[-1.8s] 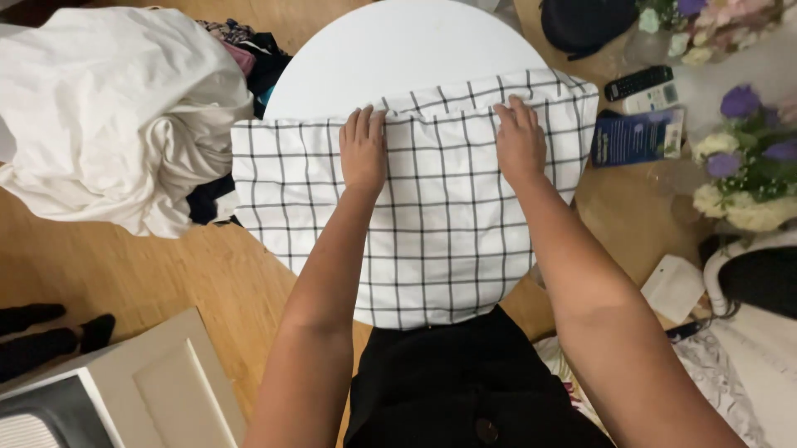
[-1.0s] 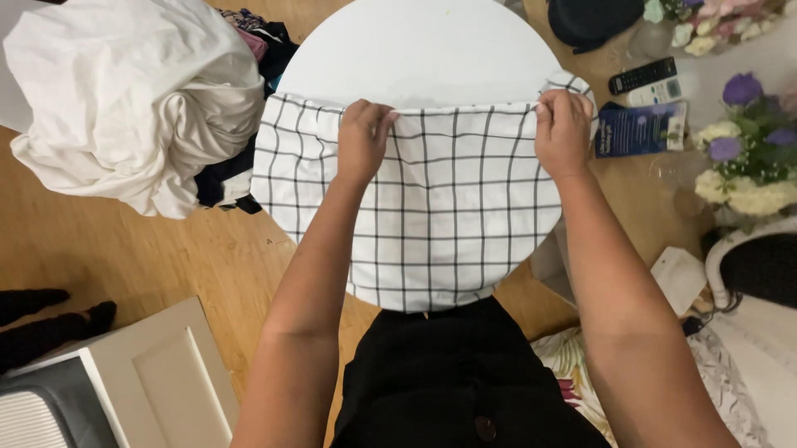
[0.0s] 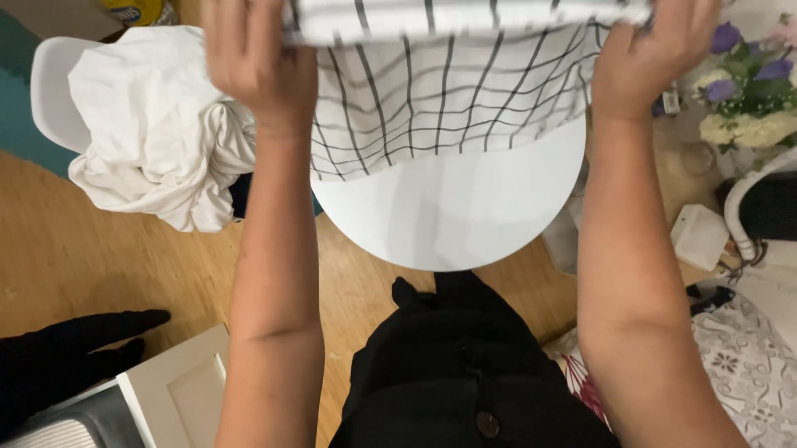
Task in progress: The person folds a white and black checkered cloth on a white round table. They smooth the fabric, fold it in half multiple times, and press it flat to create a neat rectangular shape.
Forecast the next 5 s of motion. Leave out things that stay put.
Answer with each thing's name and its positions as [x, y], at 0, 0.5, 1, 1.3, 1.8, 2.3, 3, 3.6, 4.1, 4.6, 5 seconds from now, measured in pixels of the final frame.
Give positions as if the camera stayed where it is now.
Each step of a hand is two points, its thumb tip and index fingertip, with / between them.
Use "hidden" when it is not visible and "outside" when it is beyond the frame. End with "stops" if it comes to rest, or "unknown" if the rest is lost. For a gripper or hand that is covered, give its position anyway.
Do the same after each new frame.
white and black checkered cloth: [442, 81] [454, 128] [426, 53] [432, 96] [458, 111] [451, 124] [446, 114] [456, 101] [459, 108] [453, 100] [463, 94]
left hand: [296, 17]/[297, 8] [350, 185]/[335, 185] [299, 123]/[239, 68] [338, 208]/[330, 164] [363, 221]/[359, 219] [424, 243]/[403, 173] [443, 165]/[423, 131] [437, 153]/[412, 123] [458, 98]/[438, 67] [498, 88]/[504, 71] [572, 93]/[584, 86]
right hand: [633, 9]/outside [556, 164]/[561, 161] [602, 49]/[640, 12] [568, 168]/[562, 135] [556, 173]/[559, 170] [499, 209]/[521, 180] [510, 142]/[520, 115] [522, 122]/[543, 90] [527, 100]/[528, 71] [575, 119]/[592, 100] [584, 123]/[592, 97]

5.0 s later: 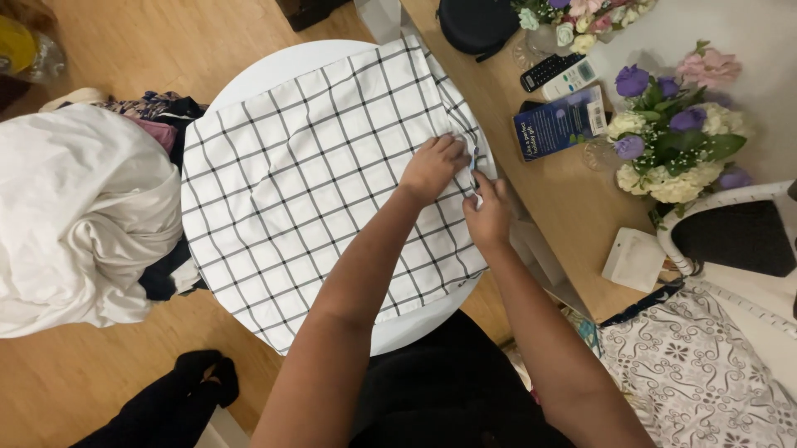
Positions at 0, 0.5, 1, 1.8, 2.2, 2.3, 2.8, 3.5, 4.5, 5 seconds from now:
white and black checkered cloth: [336, 189] [344, 190] [339, 191] [345, 195] [347, 201] [348, 207] [326, 240] [322, 260] [334, 234] [306, 295]
left hand: [453, 170]/[466, 160] [455, 155]/[461, 149] [447, 148]/[441, 141] [437, 125]/[437, 91] [387, 203]/[370, 169] [364, 230]/[340, 200] [327, 279]/[295, 252] [274, 324]/[241, 303] [242, 322]/[244, 317] [211, 354]/[187, 325]
right hand: [471, 198]/[475, 171] [465, 198]/[470, 196] [474, 193]/[480, 206] [435, 209]/[440, 172] [455, 201]/[460, 163] [461, 198]/[469, 161] [388, 258]/[381, 225] [287, 349]/[271, 319] [290, 366]/[265, 341] [282, 369]/[267, 340]

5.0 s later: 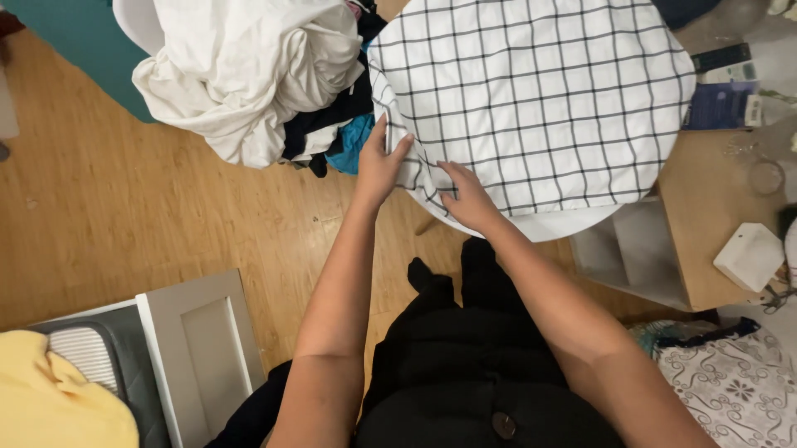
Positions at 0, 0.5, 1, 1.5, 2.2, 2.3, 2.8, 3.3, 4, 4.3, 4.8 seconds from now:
white and black checkered cloth: [526, 102] [572, 86] [587, 90] [510, 97] [484, 94] [493, 94] [500, 95] [497, 93] [503, 118] [536, 106] [520, 113]
left hand: [411, 138]/[392, 112] [553, 91]/[520, 44] [593, 153]/[589, 121] [499, 185]/[480, 147] [514, 200]/[507, 190] [517, 198]/[512, 192] [512, 219]/[515, 206] [507, 231]/[501, 196] [533, 240]/[527, 226] [486, 182]/[492, 170] [456, 188]/[432, 158]
right hand: [442, 196]/[439, 164] [515, 164]/[515, 128] [642, 162]/[623, 159] [553, 155]/[536, 158] [603, 106]/[586, 107] [619, 111]/[605, 126] [614, 144]/[621, 148] [603, 153]/[631, 146] [566, 189]/[599, 148] [614, 157]/[649, 119] [544, 193]/[551, 157]

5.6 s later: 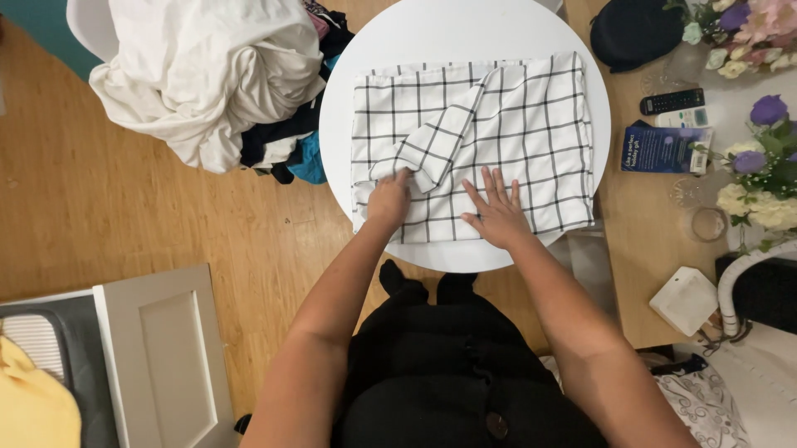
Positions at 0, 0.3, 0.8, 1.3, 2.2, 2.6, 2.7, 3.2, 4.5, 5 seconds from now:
white and black checkered cloth: [471, 149] [475, 148] [480, 143] [478, 136] [479, 125] [590, 170] stops
white round table: [464, 129] [464, 129] [464, 129] [464, 129] [464, 129] [464, 129] [464, 129] [461, 90] [465, 105] [472, 150]
left hand: [404, 189]/[406, 168] [404, 173]/[401, 129] [375, 92]/[338, 74] [420, 168]/[405, 137] [401, 145]/[395, 114] [387, 132]/[380, 110] [375, 116]/[371, 102] [354, 75]/[314, 52] [361, 60]/[332, 49] [381, 100]/[350, 82]
right hand: [462, 214]/[464, 179] [462, 215]/[467, 182] [465, 212]/[469, 180] [478, 194]/[478, 165] [482, 72]/[484, 70] [504, 140]/[509, 113] [512, 156]/[517, 133] [505, 193]/[531, 186] [479, 224]/[484, 242] [481, 247]/[493, 284]

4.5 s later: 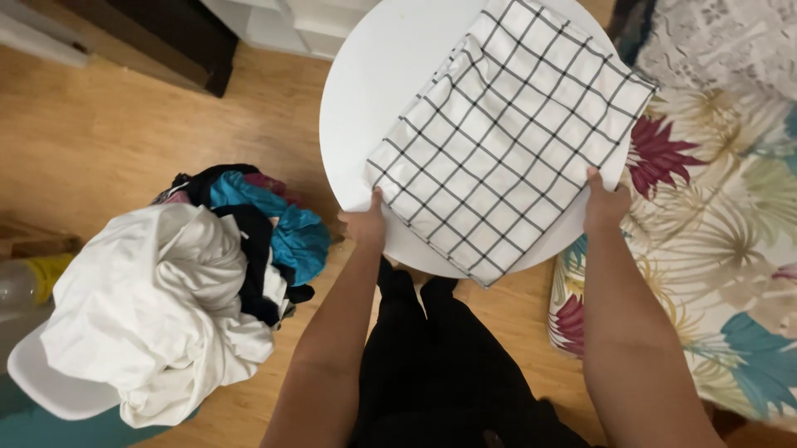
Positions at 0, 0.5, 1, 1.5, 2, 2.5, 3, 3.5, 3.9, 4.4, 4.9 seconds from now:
white round table: [476, 122] [535, 136] [633, 99] [633, 99] [633, 99] [633, 99] [633, 99] [633, 99] [633, 99] [633, 99] [606, 171]
left hand: [381, 190]/[348, 210] [425, 193]/[382, 211] [465, 126]/[418, 97] [561, 64]/outside [578, 77]/[607, 35] [555, 94]/[589, 75] [476, 112]/[552, 116] [469, 109]/[547, 120] [469, 120]/[545, 116] [543, 90]/[573, 80] [551, 75]/[549, 73]
right hand: [593, 169]/[608, 174] [632, 179]/[681, 187] [595, 155]/[627, 129] [617, 139]/[652, 114] [559, 123]/[596, 109] [532, 126]/[568, 114] [470, 164]/[531, 123] [470, 177]/[520, 125] [485, 186]/[522, 126] [484, 152]/[532, 111] [522, 151]/[563, 141]

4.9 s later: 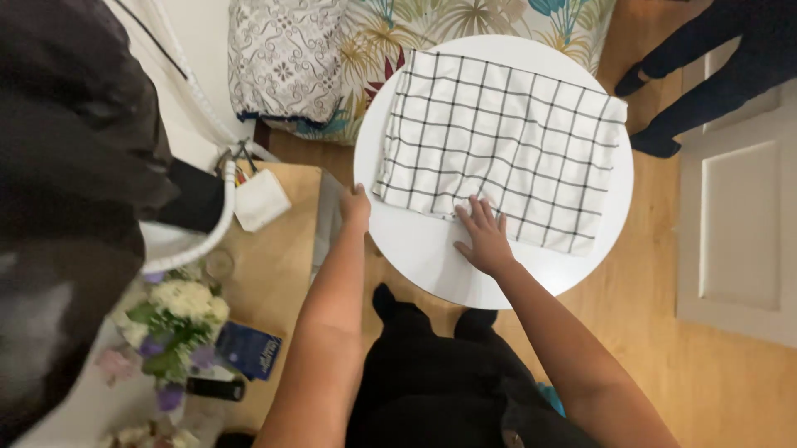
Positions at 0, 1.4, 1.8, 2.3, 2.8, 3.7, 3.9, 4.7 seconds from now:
white and black checkered cloth: [498, 149] [498, 149] [452, 165] [441, 169] [448, 172] stops
white round table: [493, 172] [446, 176] stops
left hand: [360, 183]/[353, 181] [355, 243]/[331, 221] [368, 229]/[363, 220] [338, 236]/[341, 232] [412, 235]/[401, 203] [415, 134]/[418, 104] [421, 130]/[414, 97] [440, 167]/[426, 133]
right hand: [457, 245]/[457, 206] [496, 251]/[484, 221] [524, 257]/[515, 233] [527, 257]/[518, 250] [442, 239]/[437, 210] [479, 130]/[482, 96] [504, 116]/[509, 84] [471, 169]/[469, 137]

